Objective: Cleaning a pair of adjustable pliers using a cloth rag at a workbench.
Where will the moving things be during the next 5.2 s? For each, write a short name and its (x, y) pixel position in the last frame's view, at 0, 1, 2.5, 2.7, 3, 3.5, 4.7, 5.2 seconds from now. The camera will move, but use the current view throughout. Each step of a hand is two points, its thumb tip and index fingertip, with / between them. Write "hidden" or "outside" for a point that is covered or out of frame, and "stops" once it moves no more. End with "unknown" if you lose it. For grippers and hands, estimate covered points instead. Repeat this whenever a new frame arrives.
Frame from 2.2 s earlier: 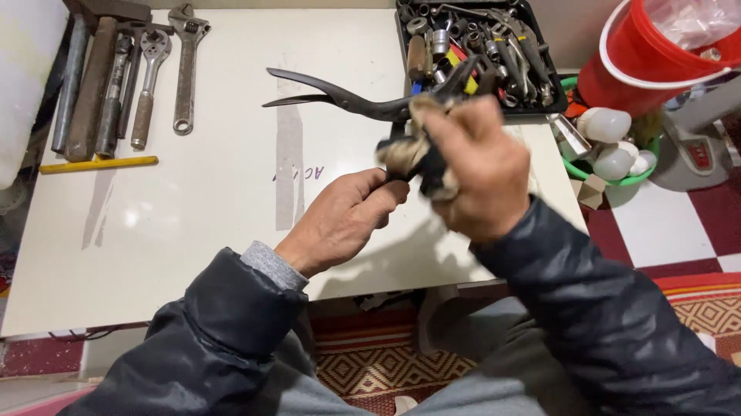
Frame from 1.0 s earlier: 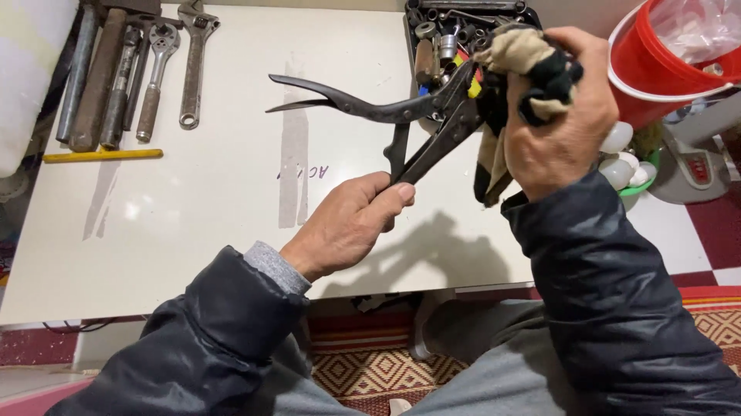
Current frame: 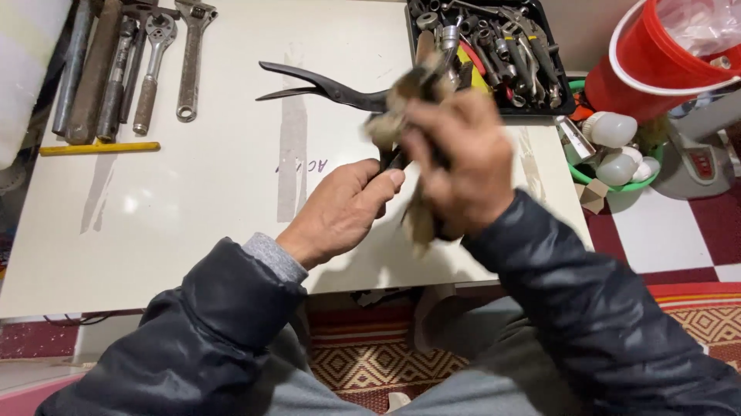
black locking pliers: (388, 110) (405, 118) (432, 154) (425, 137) (415, 158) (410, 143) (417, 150) (428, 141)
beige and black cloth rag: (415, 127) (429, 98) (474, 119) (533, 95) (442, 107) (425, 88) (415, 100) (444, 75)
left hand: (397, 178)/(379, 204) (402, 174)/(376, 204) (389, 160)/(405, 181) (384, 150)/(390, 177) (381, 142)/(374, 182) (379, 133)/(387, 175) (378, 124)/(381, 201) (392, 141)/(369, 203)
right hand: (404, 140)/(409, 108) (435, 80)/(426, 67) (483, 116)/(505, 106) (580, 70)/(569, 78) (442, 147)/(454, 108) (433, 129)/(428, 91) (415, 115)/(415, 98) (457, 77)/(447, 64)

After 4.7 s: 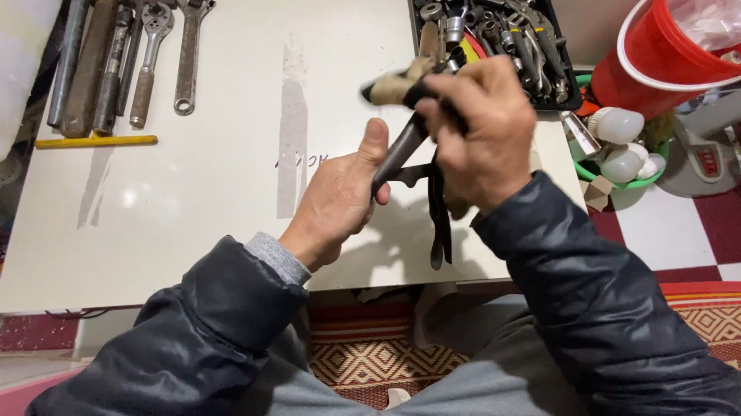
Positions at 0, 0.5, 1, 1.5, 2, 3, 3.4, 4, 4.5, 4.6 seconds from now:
black locking pliers: (419, 144) (431, 135) (431, 149) (430, 142) (431, 128) (431, 137) (438, 150) (418, 157) (431, 150) (433, 146)
beige and black cloth rag: (417, 92) (447, 66) (454, 110) (536, 66) (520, 81) (533, 59) (480, 71) (417, 112) (449, 83) (483, 63)
left hand: (379, 118)/(381, 197) (393, 135)/(369, 199) (399, 167)/(408, 169) (401, 164)/(408, 171) (393, 147)/(402, 170) (393, 149)/(380, 182) (406, 172)/(409, 186) (416, 180)/(417, 161) (412, 177)/(417, 166) (413, 174)/(417, 172)
right hand: (416, 108)/(417, 90) (461, 68)/(450, 55) (456, 105)/(454, 80) (585, 39)/(583, 40) (541, 52)/(551, 56) (556, 52)/(568, 36) (479, 83)/(478, 84) (429, 134)/(430, 118) (456, 91)/(457, 86) (484, 74)/(467, 89)

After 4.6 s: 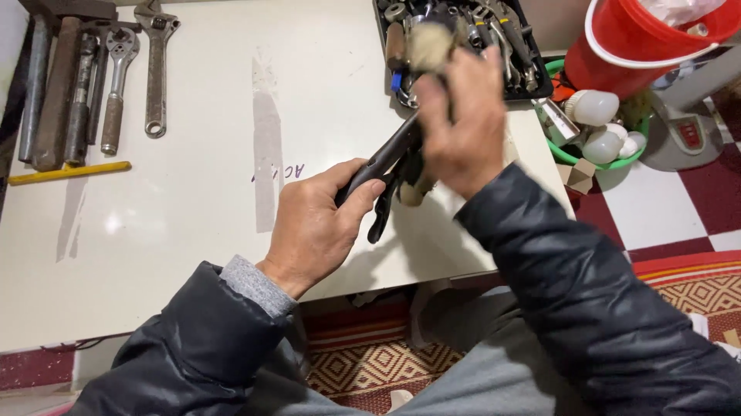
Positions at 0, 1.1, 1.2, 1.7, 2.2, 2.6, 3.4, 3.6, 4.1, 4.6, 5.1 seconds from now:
black locking pliers: (394, 150) (345, 142) (344, 142) (366, 148) (303, 107) (307, 117) (295, 113) (315, 121) (361, 133) (347, 155) (349, 164)
beige and black cloth rag: (431, 64) (405, 188) (401, 186) (397, 103) (374, 195) (408, 147) (439, 137) (485, 91) (375, 81) (356, 108) (337, 138)
left hand: (376, 181)/(382, 177) (323, 167)/(323, 160) (323, 167)/(321, 160) (350, 173)/(352, 174) (293, 142)/(288, 118) (289, 146)/(290, 130) (280, 138)/(284, 126) (302, 144)/(311, 138) (345, 177)/(352, 151) (349, 172)/(353, 173) (349, 173)/(349, 179)
right hand: (430, 75)/(421, 90) (409, 219)/(408, 169) (412, 229)/(403, 187) (411, 124)/(401, 100) (404, 210)/(389, 193) (413, 164)/(419, 162) (437, 143)/(448, 146) (476, 74)/(478, 92) (371, 88)/(360, 68) (358, 118)/(333, 105) (333, 137)/(332, 134)

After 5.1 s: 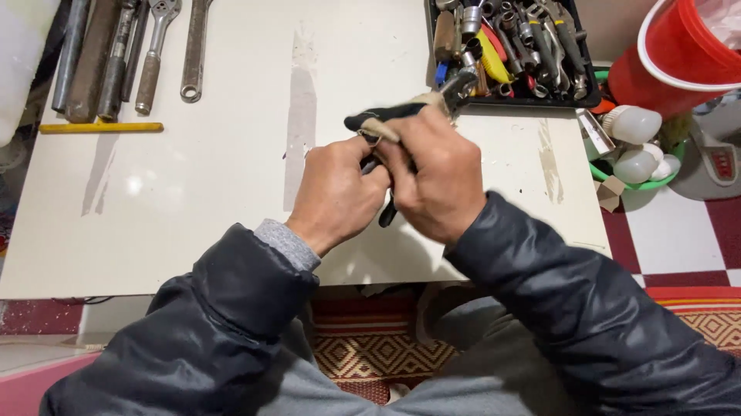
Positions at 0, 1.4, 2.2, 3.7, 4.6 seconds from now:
black locking pliers: (391, 150) (427, 143) (440, 151) (444, 116) (427, 139)
beige and black cloth rag: (388, 121) (484, 75) (517, 92) (506, 116) (473, 79)
left hand: (390, 160)/(389, 165) (402, 170)/(409, 162) (412, 180)/(423, 174) (409, 154)/(418, 158) (415, 168)/(419, 146)
right hand: (384, 120)/(384, 117) (481, 106)/(485, 46) (518, 89)/(525, 77) (507, 86)/(501, 73) (446, 104)/(451, 71)

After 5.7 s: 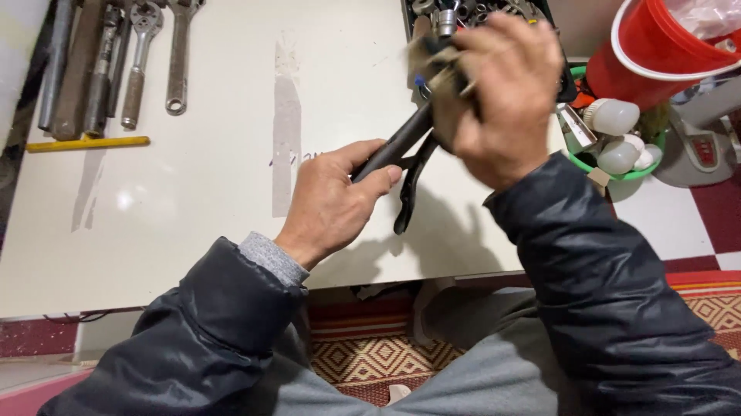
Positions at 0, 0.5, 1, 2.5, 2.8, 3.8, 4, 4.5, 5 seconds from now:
black locking pliers: (413, 133) (398, 93) (387, 89) (415, 101) (425, 101) (421, 109) (413, 112) (434, 147) (416, 106)
beige and black cloth rag: (446, 81) (438, 121) (422, 134) (459, 121) (487, 113) (473, 117) (489, 114) (495, 88) (475, 116)
left hand: (392, 168)/(398, 152) (379, 140)/(384, 129) (369, 137)/(379, 123) (388, 154)/(396, 136) (385, 147)/(395, 141) (392, 160)/(399, 138) (380, 155)/(388, 144) (396, 183)/(406, 182) (386, 152)/(394, 149)
right hand: (433, 88)/(438, 67) (442, 89)/(427, 91) (415, 103)/(411, 107) (455, 74)/(455, 56) (483, 71)/(472, 72) (480, 55)/(472, 61) (466, 104)/(467, 89) (470, 73)/(482, 73) (499, 82)/(447, 82)

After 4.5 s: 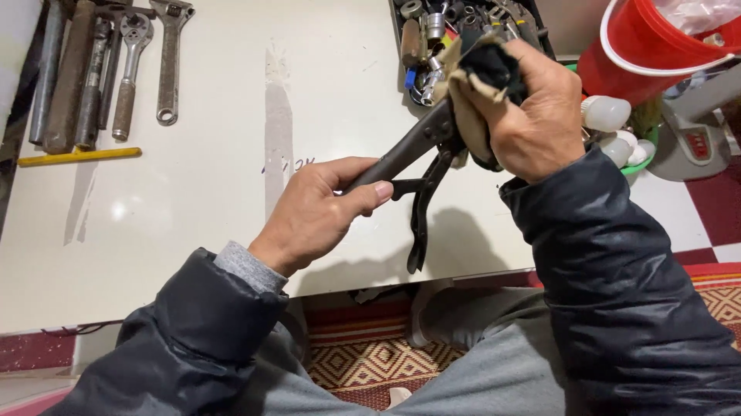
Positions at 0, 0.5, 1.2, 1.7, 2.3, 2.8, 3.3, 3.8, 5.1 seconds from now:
black locking pliers: (423, 150) (403, 110) (374, 102) (348, 125) (363, 157) (335, 139) (324, 143) (326, 144) (332, 145)
beige and black cloth rag: (480, 90) (462, 118) (422, 121) (370, 169) (385, 108) (410, 129) (424, 171) (409, 148) (413, 178)
left hand: (386, 187)/(396, 185) (374, 157)/(383, 153) (402, 125)/(391, 81) (336, 102)/(366, 165) (378, 136)/(417, 174) (350, 96)/(376, 129) (334, 101)/(363, 143) (329, 104)/(363, 147) (351, 100)/(349, 147)
right hand: (455, 76)/(468, 75) (484, 84)/(434, 85) (382, 143)/(392, 143) (375, 177)/(370, 170) (391, 128)/(375, 90) (406, 165)/(396, 143) (427, 181)/(397, 174) (381, 190)/(405, 120) (372, 195)/(393, 203)

